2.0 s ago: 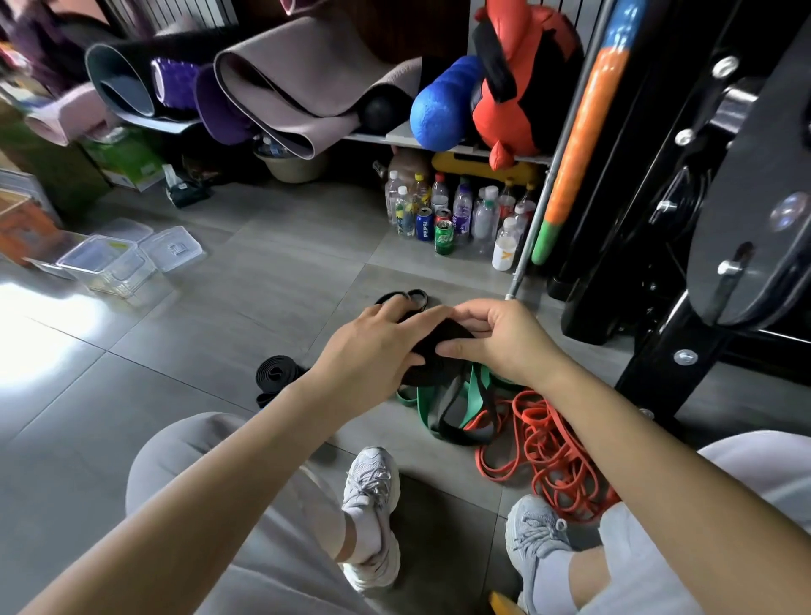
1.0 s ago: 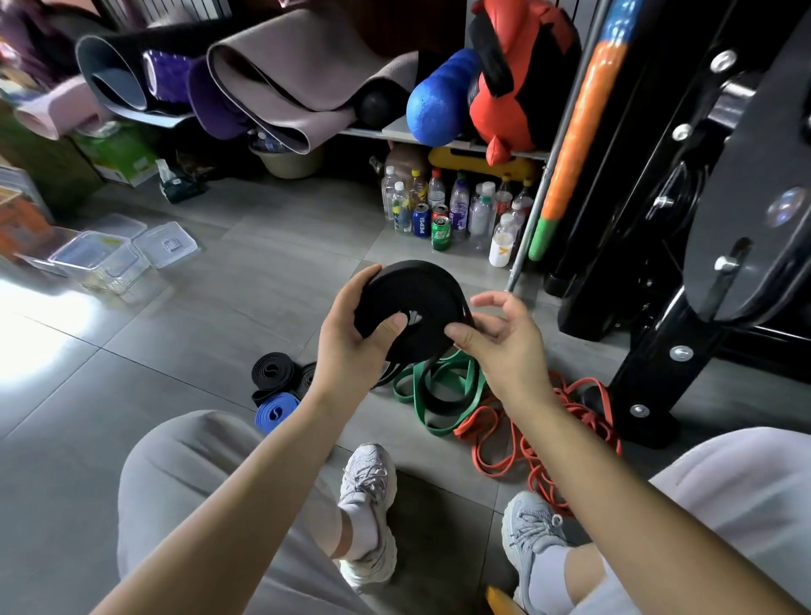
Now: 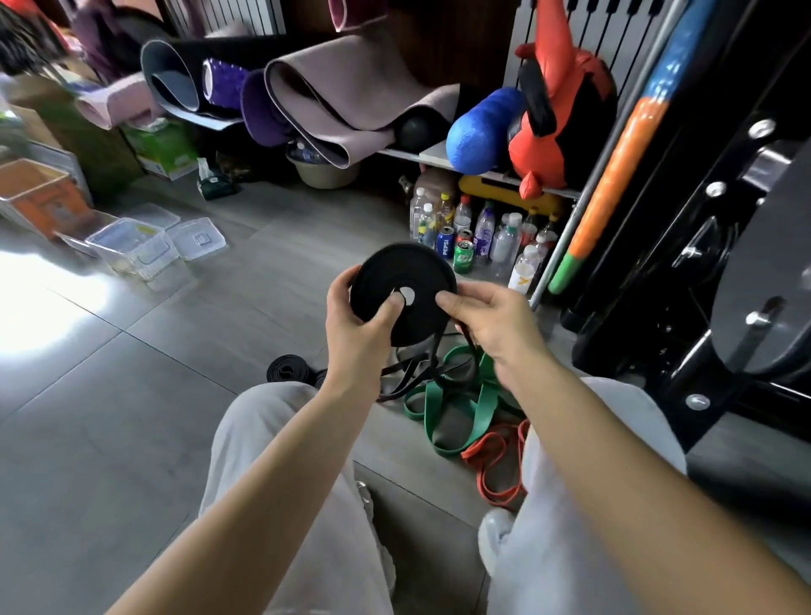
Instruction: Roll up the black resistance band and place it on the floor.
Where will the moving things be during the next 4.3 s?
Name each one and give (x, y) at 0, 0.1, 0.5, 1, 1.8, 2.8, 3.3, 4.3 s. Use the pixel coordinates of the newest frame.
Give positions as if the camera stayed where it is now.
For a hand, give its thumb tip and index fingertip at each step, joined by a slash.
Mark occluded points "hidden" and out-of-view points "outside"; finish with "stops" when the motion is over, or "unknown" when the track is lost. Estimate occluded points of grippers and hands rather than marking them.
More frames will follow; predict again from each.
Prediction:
black resistance band: (404, 294) (396, 273) (338, 253) (333, 327) (349, 418) (349, 410) (351, 406) (362, 423)
black resistance band: (412, 372) (412, 372) (412, 372) (412, 372) (412, 372) (412, 372) (403, 335) (455, 267)
left hand: (403, 291)/(371, 264) (398, 272)/(369, 255) (337, 272)/(334, 242) (329, 340)/(324, 332) (340, 421)/(325, 437) (350, 418)/(336, 398) (356, 418)/(336, 398) (439, 281)/(430, 245)
right hand: (431, 298)/(440, 286) (427, 273)/(432, 259) (368, 262)/(370, 246) (362, 331)/(351, 315) (359, 413)/(362, 402) (361, 411)/(361, 399) (398, 392)/(404, 392) (458, 229)/(463, 216)

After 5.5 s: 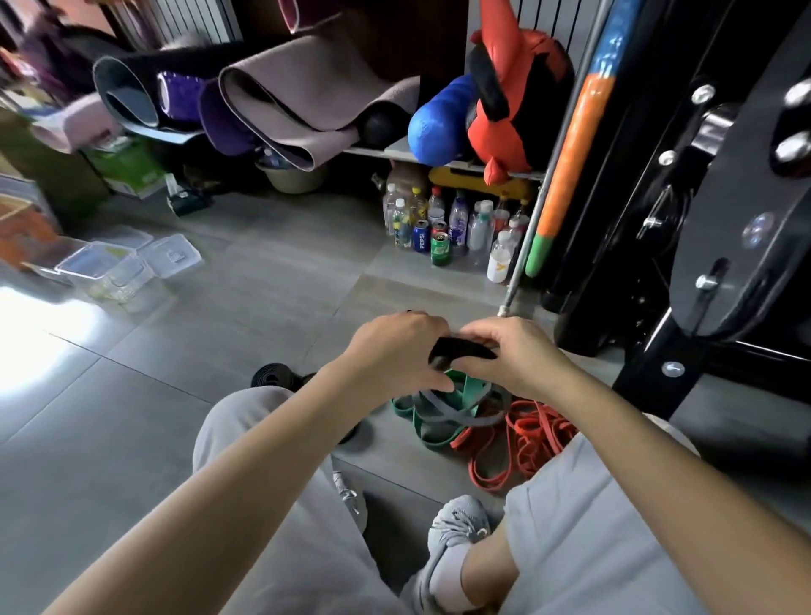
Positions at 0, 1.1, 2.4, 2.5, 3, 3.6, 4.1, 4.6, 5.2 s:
black resistance band: (456, 353) (444, 339) (443, 343) (444, 344) (443, 351) (446, 349) (439, 358) (444, 335) (436, 332)
left hand: (452, 371)/(449, 331) (426, 350)/(430, 333) (440, 353)/(443, 343) (443, 355)/(447, 342) (439, 372)/(435, 352) (440, 351)/(448, 329) (436, 360)/(443, 339) (430, 338)/(430, 315) (428, 334)/(434, 308)
right hand: (453, 362)/(445, 348) (454, 364)/(452, 339) (445, 361)/(445, 339) (446, 360)/(448, 340) (449, 366)/(446, 350) (458, 379)/(451, 347) (442, 375)/(437, 357) (451, 355)/(447, 327) (444, 365)/(440, 345)

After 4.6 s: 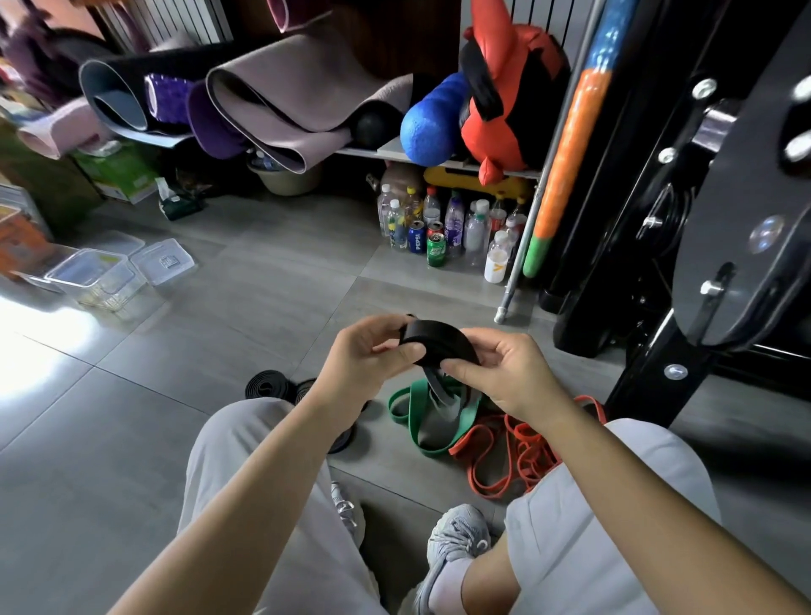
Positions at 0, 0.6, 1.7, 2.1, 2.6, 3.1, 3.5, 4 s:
black resistance band: (437, 346) (429, 342) (410, 277) (408, 314) (399, 279) (405, 280) (405, 321) (398, 288)
left hand: (421, 352)/(421, 328) (419, 348)/(425, 321) (411, 290)/(402, 266) (409, 322)/(418, 287) (391, 285)/(392, 259) (411, 290)/(388, 254) (393, 310)/(428, 269) (400, 296)/(388, 238)
right hand: (445, 369)/(439, 340) (437, 379)/(432, 358) (426, 310)/(421, 274) (406, 335)/(406, 325) (418, 327)/(422, 297) (421, 306)/(417, 273) (405, 343)/(404, 311) (412, 323)/(409, 289)

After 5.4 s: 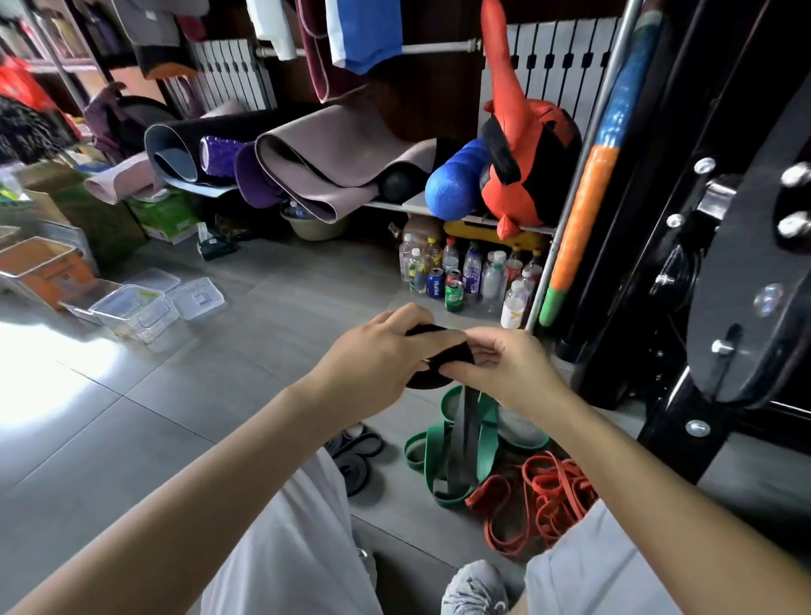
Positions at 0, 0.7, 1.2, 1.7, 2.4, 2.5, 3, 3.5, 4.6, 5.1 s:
black resistance band: (437, 356) (441, 330) (449, 365) (440, 329) (449, 342) (448, 337) (448, 328) (465, 369) (436, 406) (396, 377)
left hand: (424, 357)/(463, 332) (437, 334)/(427, 286) (429, 353)/(461, 320) (428, 328)/(426, 275) (427, 331)/(459, 295) (426, 326)/(451, 283) (431, 332)/(417, 294) (453, 360)/(483, 319) (422, 399)/(434, 350) (390, 373)/(384, 325)
right hand: (438, 371)/(434, 344) (457, 352)/(458, 327) (451, 376)/(451, 351) (461, 352)/(463, 326) (463, 363)/(460, 330) (467, 357)/(463, 324) (478, 361)/(477, 328) (461, 375)/(462, 350) (501, 435)/(502, 419) (509, 438)/(502, 439)

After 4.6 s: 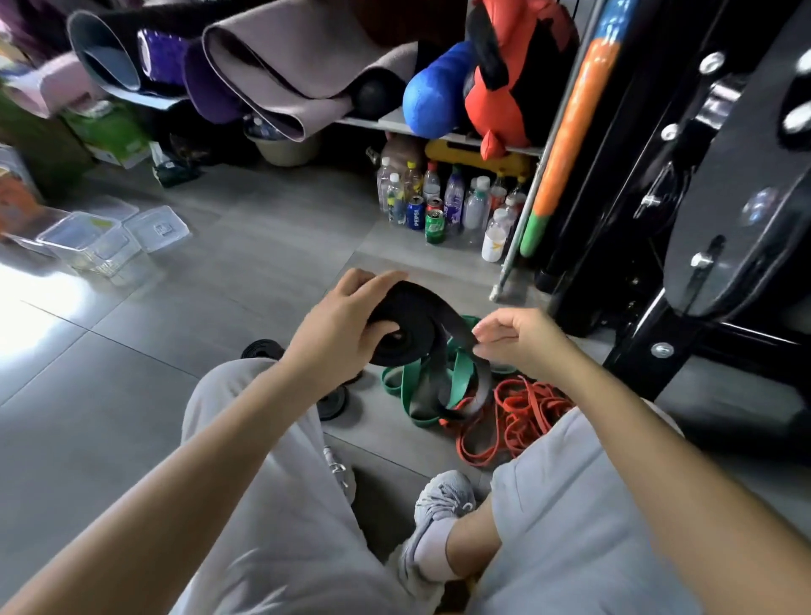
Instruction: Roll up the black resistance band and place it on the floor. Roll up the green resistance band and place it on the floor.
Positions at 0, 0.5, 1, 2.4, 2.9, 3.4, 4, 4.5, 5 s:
black resistance band: (405, 326) (365, 298) (348, 307) (433, 331) (418, 344) (378, 256) (318, 281) (314, 313) (304, 331)
left hand: (390, 318)/(403, 267) (356, 291)/(349, 239) (340, 298)/(333, 251) (423, 322)/(407, 293) (415, 342)/(411, 325) (373, 263)/(367, 249) (320, 290)/(316, 289) (314, 357)/(304, 343) (314, 362)/(302, 346)
right hand: (472, 354)/(474, 339) (480, 358)/(473, 360) (514, 348)/(506, 347) (461, 339)/(459, 310) (449, 321)/(457, 301) (415, 273)/(427, 261) (329, 288)/(345, 278) (324, 320)/(336, 315) (313, 333)/(323, 325)

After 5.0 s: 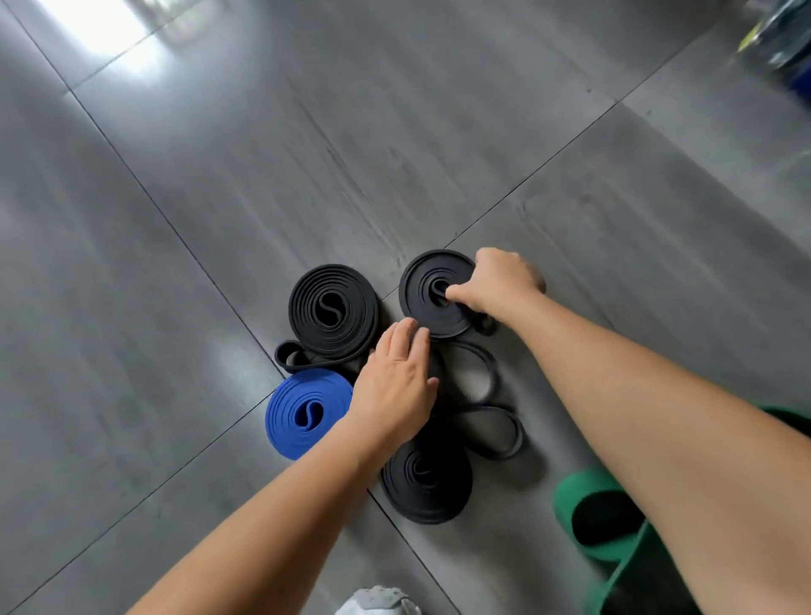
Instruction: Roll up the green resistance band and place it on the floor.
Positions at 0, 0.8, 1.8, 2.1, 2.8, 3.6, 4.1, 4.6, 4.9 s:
black resistance band: (440, 293) (454, 309) stops
left hand: (436, 371)/(421, 316) (586, 510)/(578, 454) unknown
right hand: (453, 289)/(479, 273) (689, 530)/(715, 535) unknown

